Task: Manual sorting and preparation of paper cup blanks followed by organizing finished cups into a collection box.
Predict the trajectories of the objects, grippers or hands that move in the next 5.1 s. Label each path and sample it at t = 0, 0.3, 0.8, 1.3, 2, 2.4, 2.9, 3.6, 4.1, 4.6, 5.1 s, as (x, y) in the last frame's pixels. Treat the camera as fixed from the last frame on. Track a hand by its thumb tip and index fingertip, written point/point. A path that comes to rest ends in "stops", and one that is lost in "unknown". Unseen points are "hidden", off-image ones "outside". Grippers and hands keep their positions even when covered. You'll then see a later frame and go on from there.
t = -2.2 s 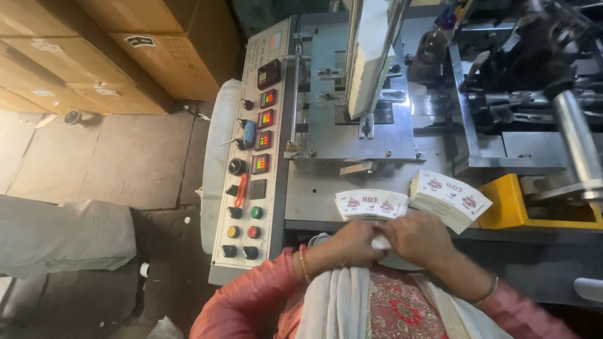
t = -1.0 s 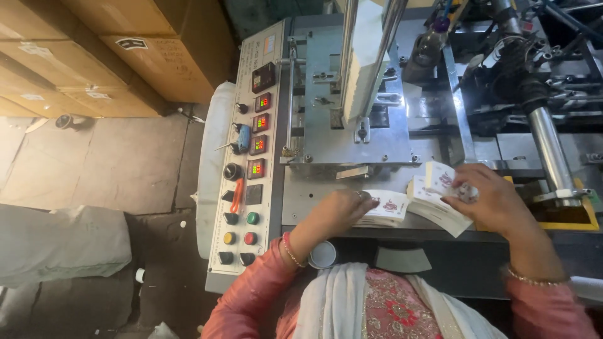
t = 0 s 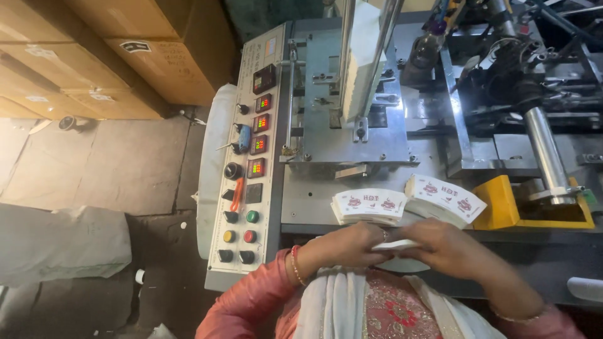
thick stack of printed cup blanks: (369, 208) (369, 208) (369, 208) (369, 208) (369, 208) (369, 208) (369, 208) (369, 208) (361, 210) (368, 206) (356, 204)
small bunch of printed cup blanks: (396, 245) (388, 258) (386, 246) (368, 200) (376, 202) (366, 201) (366, 201) hidden hidden hidden hidden
small bunch of printed cup blanks: (448, 196) (448, 196) (448, 196) (448, 196) (442, 185) (401, 245) (389, 254) (372, 191) hidden hidden hidden
left hand: (385, 259)/(385, 249) (386, 276)/(386, 263) (375, 259)/(376, 246) (371, 212)/(361, 184) (372, 208)/(366, 202) (386, 259)/(384, 247) (387, 271)/(385, 244) (375, 201)/(363, 192) (359, 232)/(360, 203) (348, 214)/(354, 192) (347, 221)/(352, 194)
right hand: (404, 254)/(397, 235) (404, 273)/(397, 265) (398, 261)/(389, 244) (381, 199)/(378, 185) (445, 206)/(450, 192) (407, 255)/(401, 231) (408, 255)/(395, 242) (391, 196)/(382, 177) (375, 233)/(376, 201) (387, 229)/(375, 193) (365, 234)/(376, 175)

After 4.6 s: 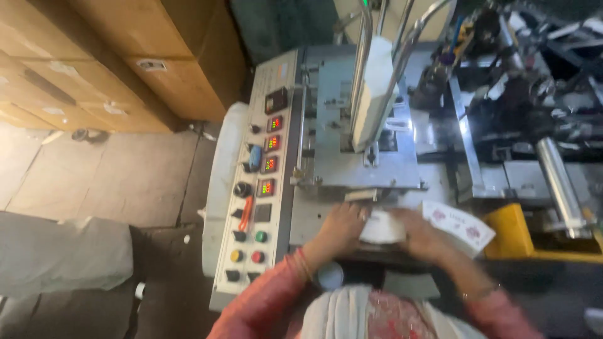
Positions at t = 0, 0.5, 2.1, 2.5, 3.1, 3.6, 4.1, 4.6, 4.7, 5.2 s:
thick stack of printed cup blanks: (382, 227) (374, 227) (350, 189) hidden hidden hidden hidden hidden hidden hidden
small bunch of printed cup blanks: (457, 225) (457, 225) (457, 225) (457, 225) (457, 225) (443, 212) (453, 212) (412, 258) (401, 260) (402, 266)
left hand: (357, 229)/(364, 207) (357, 236)/(362, 209) (350, 172)/(339, 134) (328, 186)/(331, 184) (361, 130)/(353, 142) (383, 150)/(380, 148) (412, 223)/(401, 229) (399, 271)/(401, 260) (400, 271)/(403, 257) (406, 289)/(406, 255)
right hand: (397, 246)/(385, 209) (375, 252)/(388, 193) (366, 199)/(368, 185) (464, 37)/(472, 13) (431, 167)/(430, 155) (442, 227)/(444, 214) (449, 229)/(457, 218) (420, 272)/(411, 249) (418, 266)/(422, 261) (401, 267)/(410, 255)

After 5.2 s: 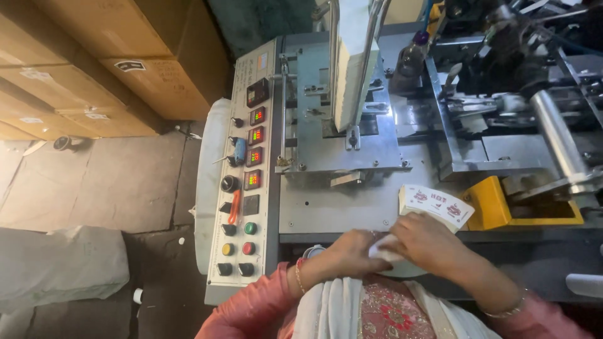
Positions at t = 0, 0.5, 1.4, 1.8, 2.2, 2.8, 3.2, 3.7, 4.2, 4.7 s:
small bunch of printed cup blanks: (384, 249) (379, 226) (352, 217) (352, 217) (352, 217) (352, 217) hidden hidden hidden hidden
small bunch of printed cup blanks: (438, 203) (438, 203) (397, 219) (384, 254) (387, 260) (387, 255) (369, 218) (359, 217) (365, 215) (355, 215)
small bunch of printed cup blanks: hidden hidden hidden (437, 209) (437, 209) (437, 209) (437, 209) (437, 209) (435, 197) (416, 248)
left hand: (390, 271)/(389, 239) (377, 243)/(375, 231) (384, 231)/(385, 235) (386, 265)/(381, 258) (387, 277)/(382, 266) (377, 272)/(377, 246) (366, 233)/(367, 220) (349, 236)/(338, 215) (365, 220)/(363, 218) (396, 261)/(393, 253)
right hand: (385, 250)/(393, 239) (382, 234)/(392, 225) (415, 239)/(414, 222) (403, 258)/(402, 251) (400, 270)/(391, 252) (399, 274)/(378, 249) (391, 231)/(371, 211) (392, 213)/(392, 206) (438, 219)/(443, 206) (425, 262)/(421, 232)

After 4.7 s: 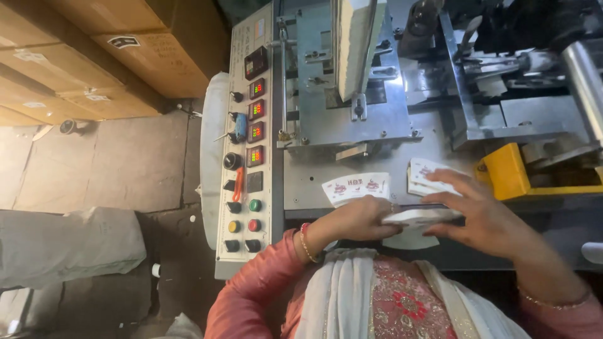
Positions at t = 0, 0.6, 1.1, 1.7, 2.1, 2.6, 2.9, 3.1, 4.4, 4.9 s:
small bunch of printed cup blanks: (419, 217) (399, 229) (383, 228) (360, 186) (362, 181) (357, 182) (357, 182) (357, 182) hidden hidden
small bunch of printed cup blanks: hidden (445, 178) (445, 178) (445, 178) (426, 173) (428, 184) (401, 227) (386, 232) (360, 179) (363, 172)
small bunch of printed cup blanks: hidden hidden hidden hidden hidden hidden (441, 185) (441, 185) (441, 185) (423, 197)
left hand: (400, 231)/(396, 223) (410, 249)/(407, 216) (387, 238)/(387, 222) (363, 201)/(347, 183) (359, 198)/(344, 180) (381, 199)/(375, 200) (384, 241)/(386, 231) (389, 244)/(389, 233) (356, 198)/(343, 176) (364, 187)/(357, 175)
right hand: (429, 231)/(426, 201) (421, 234)/(407, 218) (382, 210)/(395, 216) (367, 185)/(365, 177) (429, 198)/(428, 179) (428, 204)/(435, 193) (406, 239)/(402, 223) (408, 238)/(405, 231) (379, 179)/(379, 166) (427, 218)/(424, 205)

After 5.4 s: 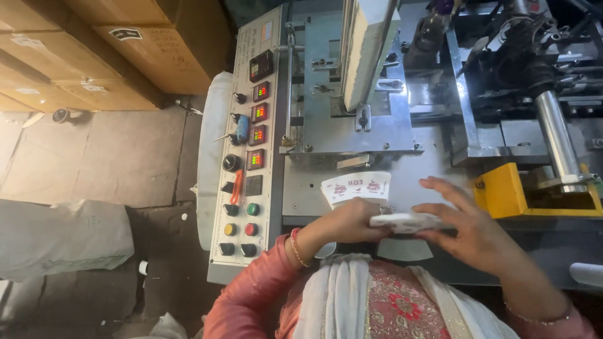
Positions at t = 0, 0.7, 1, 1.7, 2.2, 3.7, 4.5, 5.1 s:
small bunch of printed cup blanks: (405, 221) (394, 257) (381, 238) (358, 184) stops
spare stack of printed cup blanks: (404, 250) (404, 250) (404, 250) (404, 250) (407, 257) (438, 287) (434, 201) (429, 188)
left hand: (386, 233)/(387, 224) (383, 275)/(380, 255) (373, 247)/(376, 238) (352, 198)/(328, 184) (400, 265)/(391, 261) (422, 295)/(425, 261) (411, 206)/(392, 197) (381, 227)/(382, 225)
right hand: (421, 234)/(419, 213) (400, 279)/(382, 248) (398, 248)/(392, 238) (391, 187)/(396, 174) (412, 263)/(411, 252) (457, 294)/(442, 276) (439, 217)/(444, 194) (432, 207)/(435, 187)

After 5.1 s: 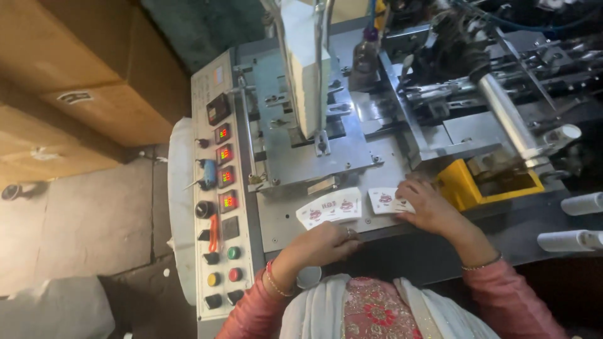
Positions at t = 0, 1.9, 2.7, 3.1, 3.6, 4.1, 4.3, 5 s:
spare stack of printed cup blanks: (393, 201) (382, 218) stops
small bunch of printed cup blanks: hidden hidden hidden (388, 197) (371, 241) (365, 266) (367, 262) (328, 205)
left hand: (356, 248)/(357, 245) outside (216, 292)/(159, 263) (358, 233)/(360, 226) (365, 255)/(368, 251) (371, 288)/(360, 274) (366, 283)/(355, 263) (327, 210)/(326, 209)

